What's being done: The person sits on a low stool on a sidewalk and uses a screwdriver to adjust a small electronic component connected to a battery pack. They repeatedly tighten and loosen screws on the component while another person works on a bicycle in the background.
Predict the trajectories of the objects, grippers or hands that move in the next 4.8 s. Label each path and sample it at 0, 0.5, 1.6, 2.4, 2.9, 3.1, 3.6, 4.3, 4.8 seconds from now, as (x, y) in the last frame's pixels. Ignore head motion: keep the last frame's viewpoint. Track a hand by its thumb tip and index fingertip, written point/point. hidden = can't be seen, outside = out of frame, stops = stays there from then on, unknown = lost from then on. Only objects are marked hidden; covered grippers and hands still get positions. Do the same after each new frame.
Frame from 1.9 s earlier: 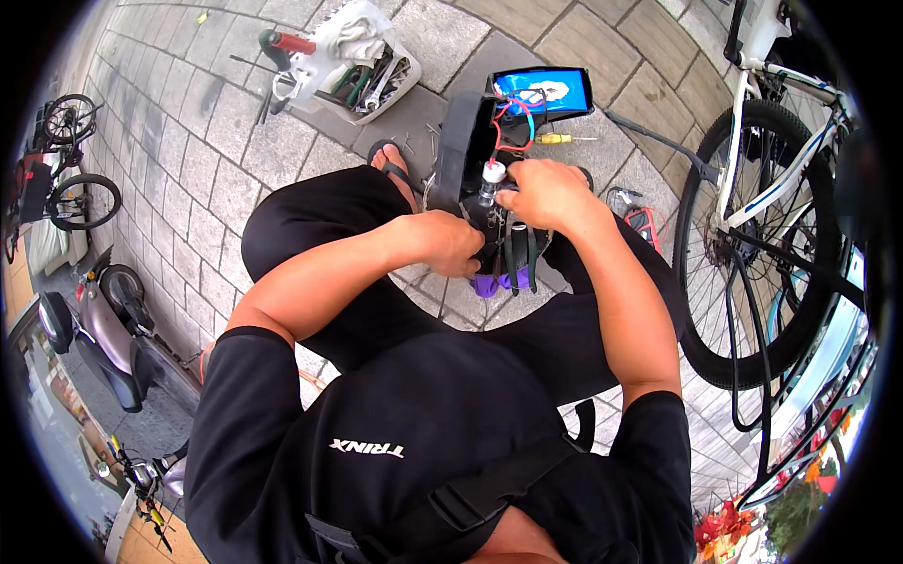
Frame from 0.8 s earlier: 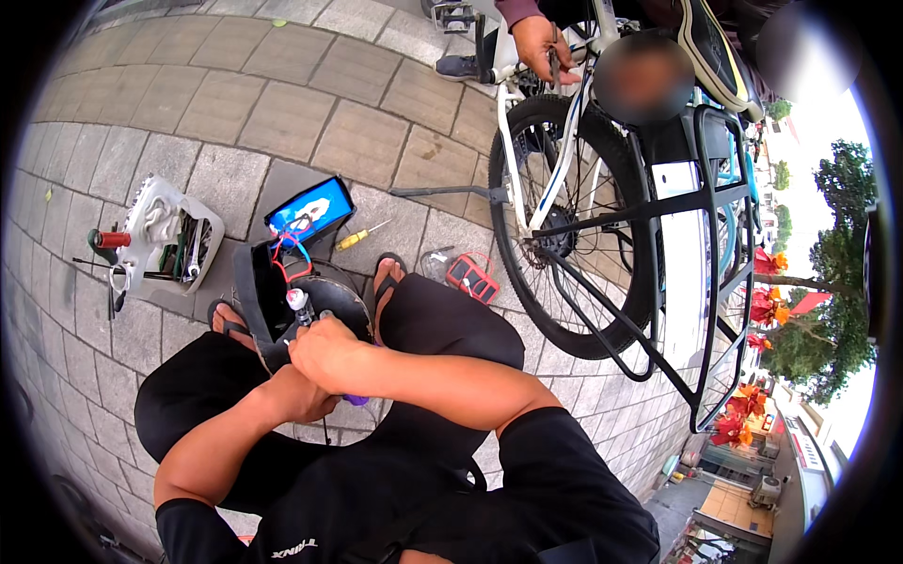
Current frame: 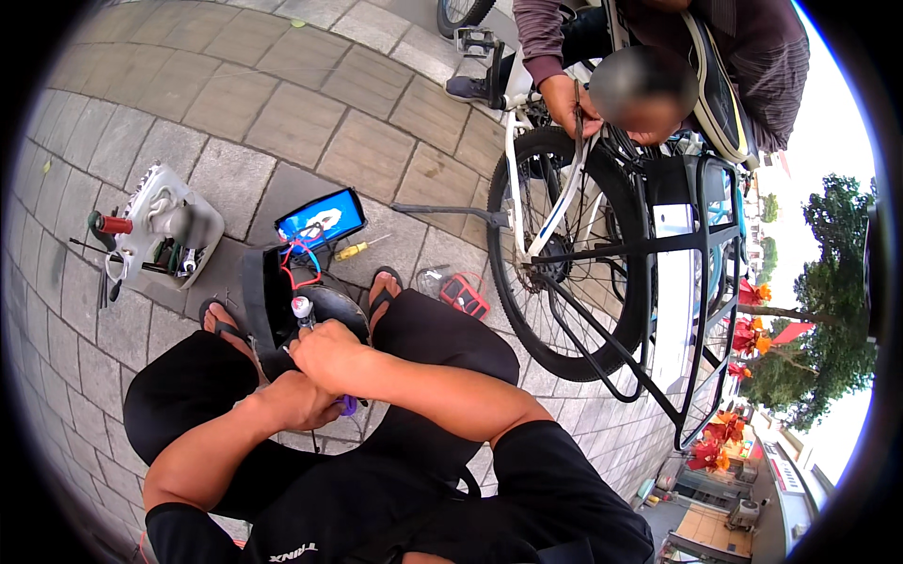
left hand: (338, 408)/(345, 387) (339, 406)/(344, 382) (336, 402)/(340, 380) (336, 402)/(342, 379) (340, 401)/(349, 378) (340, 399)/(344, 380) (340, 374)/(342, 367) (341, 369)/(343, 370) (345, 371)/(335, 364)
right hand: (319, 383)/(308, 351) (312, 365)/(307, 348) (311, 367)/(305, 346) (309, 366)/(302, 347) (309, 360)/(304, 347) (307, 356)/(305, 346) (314, 321)/(323, 305) (318, 314)/(332, 301) (320, 314)/(330, 299)

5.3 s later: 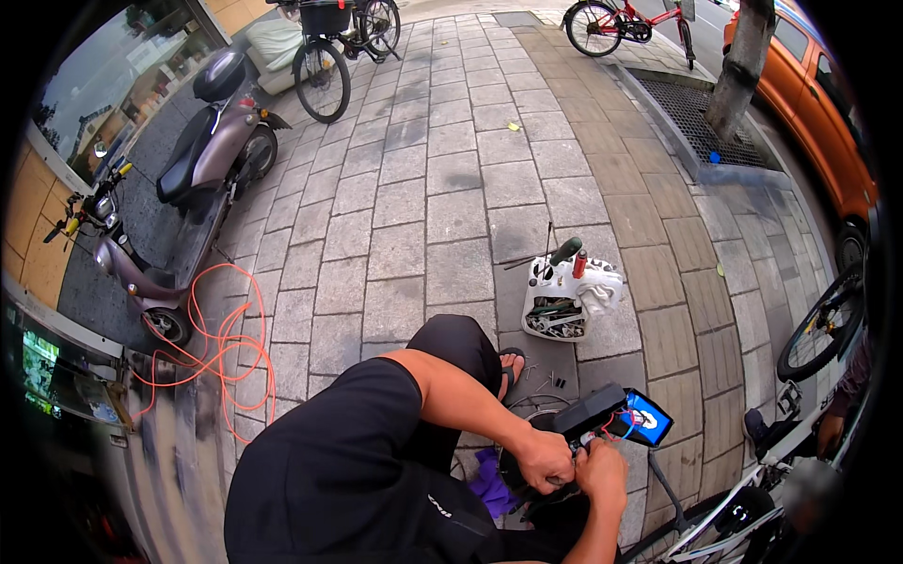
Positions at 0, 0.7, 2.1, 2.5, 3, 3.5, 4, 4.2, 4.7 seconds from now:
left hand: (551, 487)/(546, 475) (546, 487)/(545, 476) (536, 486)/(531, 469) (538, 485)/(531, 467) (538, 485)/(531, 467) (538, 487)/(531, 467) (533, 484)/(533, 470) (518, 485)/(519, 475) (515, 477)/(517, 468)
right hand: (583, 451)/(594, 452) (581, 452)/(591, 452) (567, 453)/(571, 449) (567, 454)/(572, 448) (568, 454)/(573, 448) (568, 454)/(573, 449) (601, 459)/(603, 459) (612, 458)/(615, 461) (580, 450)/(598, 440)

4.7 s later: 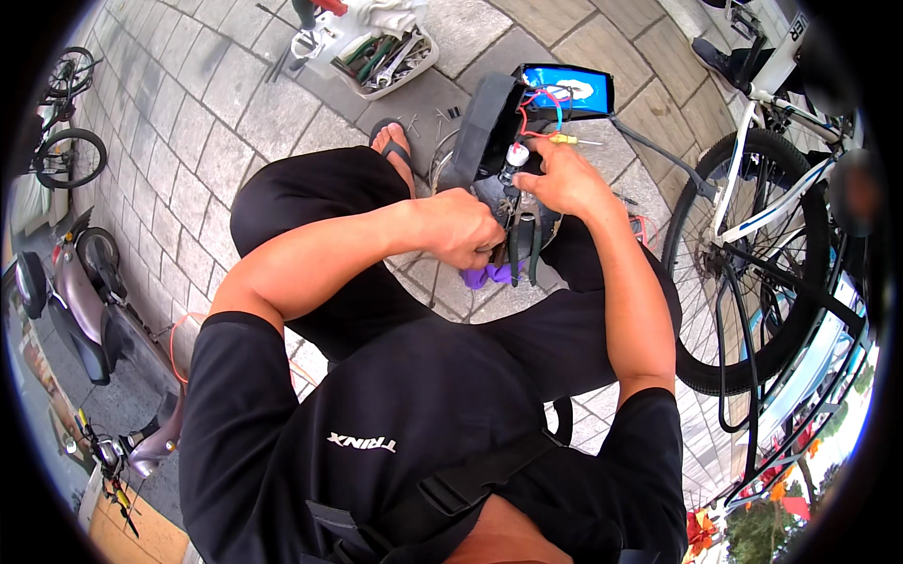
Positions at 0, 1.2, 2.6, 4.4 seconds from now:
white-capped metal lock switch with wires: (515, 161) (556, 148) (542, 156) (493, 126)
metal gripping pliers: (504, 214) (524, 206) (512, 200) hidden
left hand: (480, 255)/(474, 243) (528, 257)/(523, 238) (512, 213)/(506, 199) (504, 126)/(498, 123)
right hand: (524, 174)/(538, 147) (551, 146)/(547, 147) (528, 166)/(542, 154) (388, 131)/(387, 110)

